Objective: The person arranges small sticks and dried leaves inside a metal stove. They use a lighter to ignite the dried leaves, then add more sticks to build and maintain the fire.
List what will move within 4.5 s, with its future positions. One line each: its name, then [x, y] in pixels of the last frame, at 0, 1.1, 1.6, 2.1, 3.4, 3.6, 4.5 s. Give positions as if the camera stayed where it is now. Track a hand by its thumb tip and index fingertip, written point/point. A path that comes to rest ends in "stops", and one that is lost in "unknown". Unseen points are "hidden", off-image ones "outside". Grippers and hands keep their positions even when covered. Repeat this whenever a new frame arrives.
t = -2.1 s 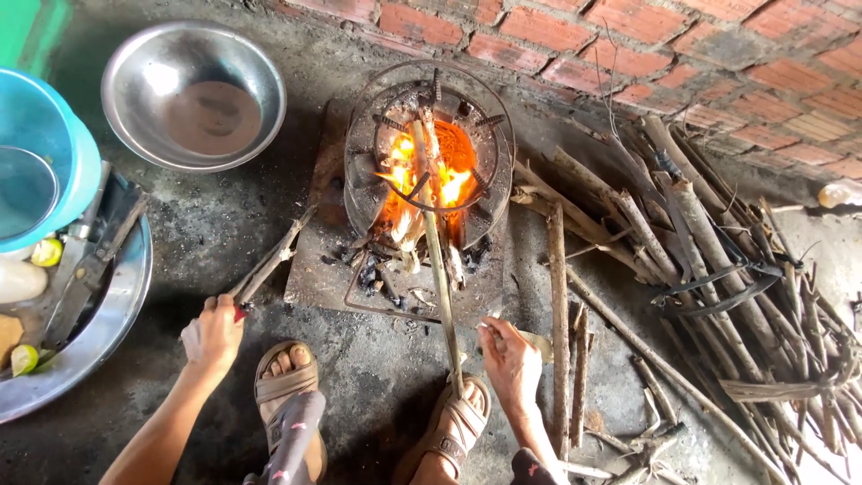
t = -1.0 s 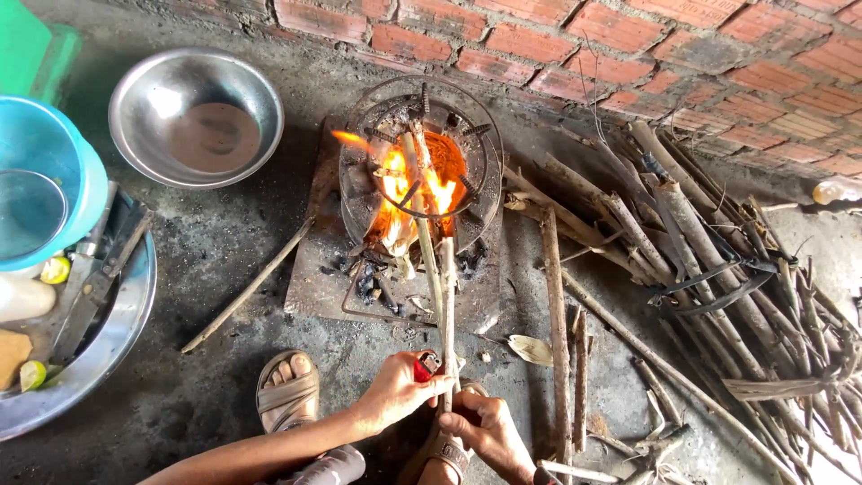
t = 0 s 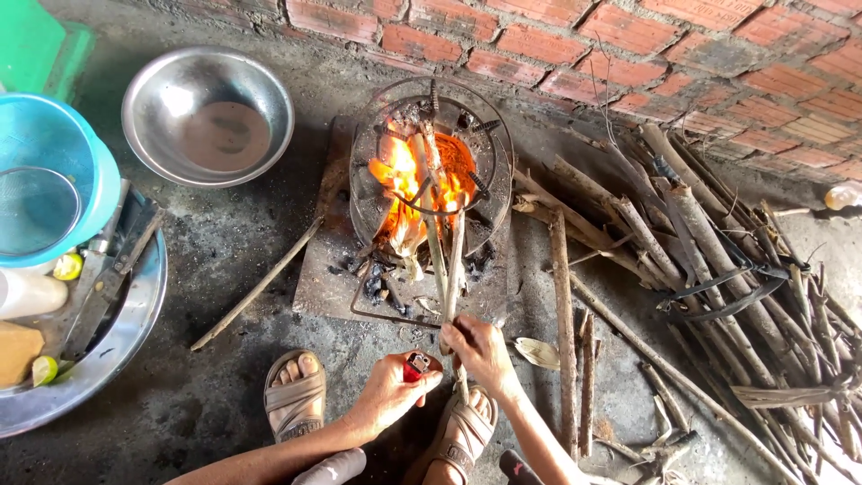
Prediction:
red lighter: [415, 366] [412, 362] [409, 360] [408, 359] [253, 400] [256, 391] [269, 391]
long thin crooked stick: [260, 287] [260, 287] [260, 287] [260, 287] [328, 326] [330, 312] [339, 312]
short pale stick: [457, 263] [452, 232] [448, 228] [453, 237] stops
left hand: [439, 376]/[429, 390] [433, 371]/[433, 378] [432, 369]/[432, 374] [431, 363]/[428, 376] [236, 402]/[253, 375] [246, 393]/[259, 368] [253, 391]/[267, 389]
right hand: [446, 330]/[444, 344] [450, 269]/[450, 289] [441, 251]/[446, 271] [451, 258]/[458, 279] [507, 311]/[493, 318] [509, 313]/[495, 319] [498, 318]/[487, 326]

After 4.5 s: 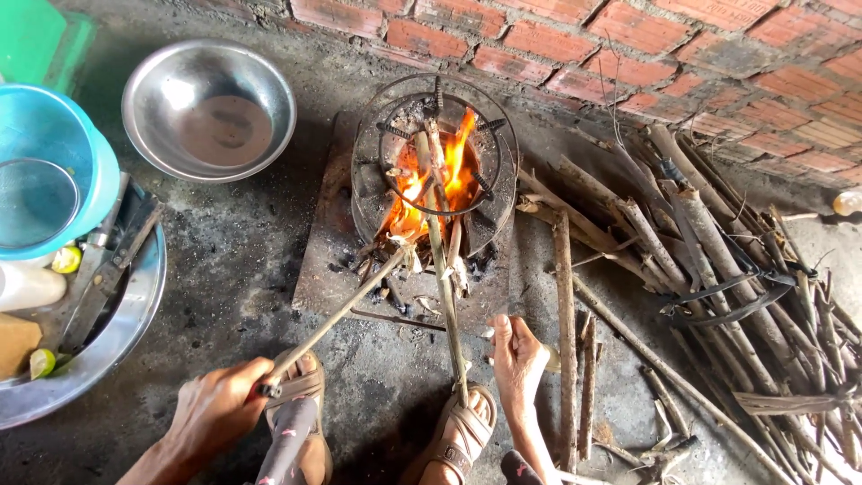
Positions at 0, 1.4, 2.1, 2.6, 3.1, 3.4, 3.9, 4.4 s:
red lighter: [268, 389] [281, 358] [295, 350] [299, 333] [329, 327] [335, 327] [355, 313] [360, 307]
long thin crooked stick: [339, 313] [350, 280] [365, 267] [371, 263] [379, 265] [385, 259] [390, 249] [389, 244]
left hand: [252, 390]/[266, 387] [280, 365]/[291, 348] [302, 356]/[303, 343] [323, 343]/[329, 349] [352, 329]/[348, 345] [357, 333]/[358, 339] [363, 320]/[358, 317] [364, 313]/[359, 308]
right hand: [501, 320]/[489, 328] [489, 324]/[479, 335] [488, 326]/[478, 337] [483, 328]/[472, 341] [483, 330]/[471, 340] [480, 331]/[470, 344] [477, 334]/[467, 346] [477, 336]/[469, 351]

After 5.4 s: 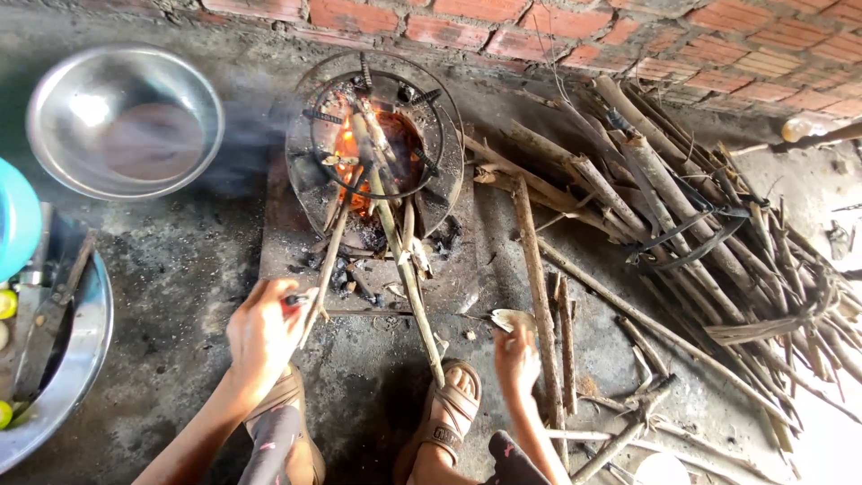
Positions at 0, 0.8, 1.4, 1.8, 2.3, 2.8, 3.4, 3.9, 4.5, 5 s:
red lighter: [292, 302] [255, 324] [259, 326] [262, 327] [265, 329] [268, 329] [265, 331] [242, 332] [260, 328] [299, 331]
long straight brown stick: [540, 303] [540, 285] [537, 287] [539, 320] stops
short straight brown stick: [567, 348] [567, 348] [567, 348] [574, 334] [590, 310] [571, 317] [562, 323] stops
thick forked branch with charred tip: [625, 434] [625, 434] [625, 434] [625, 434] [625, 434] [625, 434] [625, 434] [649, 443] [688, 390] outside
left hand: [309, 304]/[297, 287] [272, 318]/[265, 300] [282, 313]/[274, 301] [286, 310]/[278, 302] [288, 313]/[281, 303] [292, 317]/[284, 304] [290, 317]/[283, 306] [268, 309]/[262, 304] [286, 307]/[282, 302] [328, 315]/[327, 303]
right hand: [500, 330]/[504, 327] [549, 355]/[561, 355] [541, 360]/[552, 352] [567, 357]/[568, 360] [579, 340]/[569, 338] [561, 345]/[568, 345] [582, 372]/[584, 373] [632, 397]/[645, 395] [626, 366]/[636, 356] [636, 363]/[642, 333]

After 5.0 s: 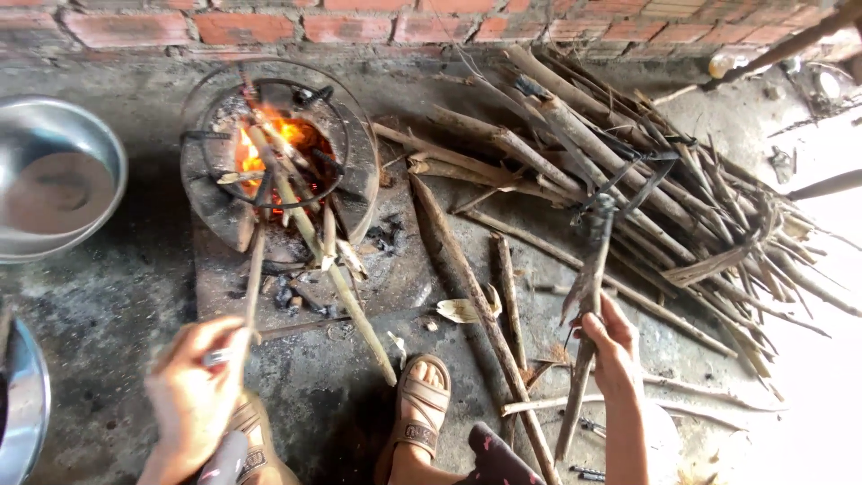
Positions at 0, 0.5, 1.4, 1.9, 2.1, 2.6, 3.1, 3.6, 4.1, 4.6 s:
red lighter: [215, 360] [331, 364] [253, 343] [244, 381] [250, 397] [277, 395] [285, 390] [288, 373] [277, 395] [256, 374]
long thin crooked stick: [256, 267] [256, 267] [263, 279] [270, 295] [269, 294] [284, 297] [283, 289] [279, 281] [286, 295] [268, 281]
thick forked branch with charred tip: [590, 310] [378, 344] [437, 288] [431, 287] [426, 285] [416, 296] [403, 300] [390, 306] [412, 300] [411, 296]
left hand: [247, 337]/[243, 325] [371, 376]/[380, 363] [269, 346]/[243, 306] [260, 385]/[250, 347] [266, 399]/[259, 369] [291, 400]/[274, 357] [293, 397]/[272, 350] [298, 380]/[273, 337] [278, 397]/[268, 355] [254, 386]/[246, 334]
right hand: [581, 321]/[586, 291] [405, 374]/[406, 347] [462, 356]/[470, 322] [456, 353]/[463, 321] [454, 351]/[463, 318] [443, 359]/[449, 326] [436, 365]/[441, 336] [426, 373]/[430, 343] [439, 366]/[447, 338] [438, 365]/[444, 340]

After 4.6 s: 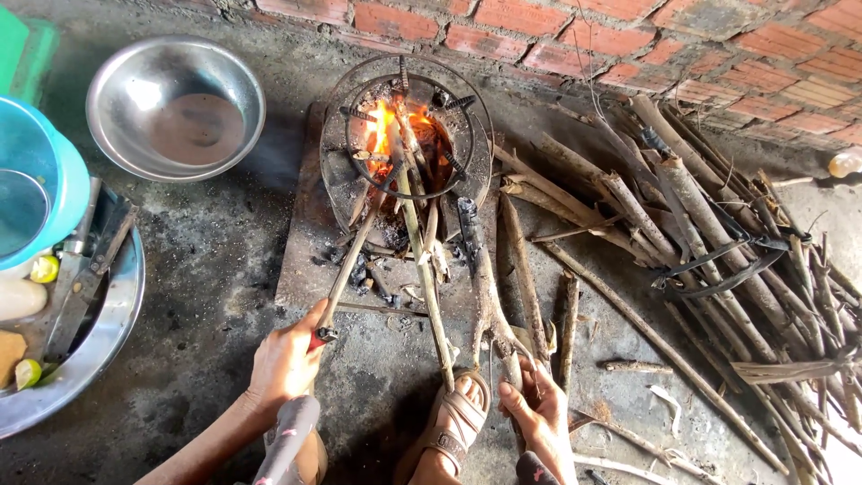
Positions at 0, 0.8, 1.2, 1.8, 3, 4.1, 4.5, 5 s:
red lighter: [321, 338] [319, 331] [318, 331] [311, 335] [343, 338] [332, 313] stops
long thin crooked stick: [354, 256] [357, 254] [355, 252] [352, 252] [368, 261] [358, 238] stops
thick forked branch with charred tip: [490, 310] [492, 310] [492, 309] [494, 309] [472, 312] stops
left hand: [315, 349]/[323, 299] [315, 341]/[324, 294] [317, 340]/[323, 296] [310, 345]/[317, 302] [351, 344]/[348, 306] [338, 319]/[337, 281] [334, 315]/[334, 283] [328, 312]/[333, 283]

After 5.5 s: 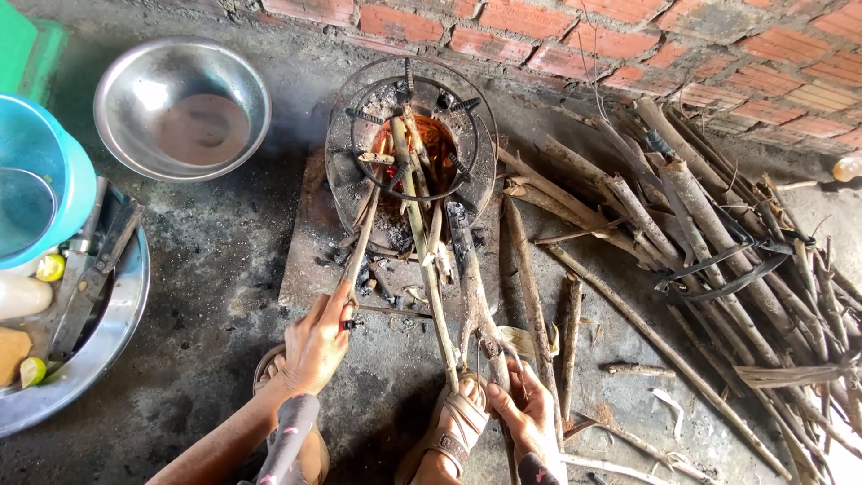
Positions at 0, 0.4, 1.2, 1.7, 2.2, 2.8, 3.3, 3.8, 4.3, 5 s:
red lighter: [346, 325] [353, 309] [360, 303] [358, 305] [350, 316] [343, 337] [339, 350] [341, 338] [311, 338] outside
long thin crooked stick: [364, 240] [364, 236] [365, 233] [365, 233] [366, 235] [363, 248] [363, 255] [363, 253] [359, 265] [359, 265]
thick forked branch with charred tip: [477, 311] [476, 310] [477, 310] [480, 310] [485, 308] [486, 308] [491, 308] [489, 308] [503, 308] [627, 232]
left hand: [342, 309]/[346, 282] [346, 303]/[348, 269] [355, 307]/[355, 258] [349, 306]/[350, 259] [343, 299]/[346, 274] [340, 313]/[342, 292] [336, 324]/[339, 303] [335, 317]/[342, 297] [310, 328]/[307, 292] outside
right hand: [489, 385]/[494, 360] [488, 386]/[494, 361] [489, 385]/[495, 360] [492, 384]/[500, 359] [492, 382]/[499, 358] [494, 381]/[498, 358] [497, 382]/[504, 361] [497, 381]/[504, 360] [510, 384]/[515, 362] [677, 356]/[693, 314]

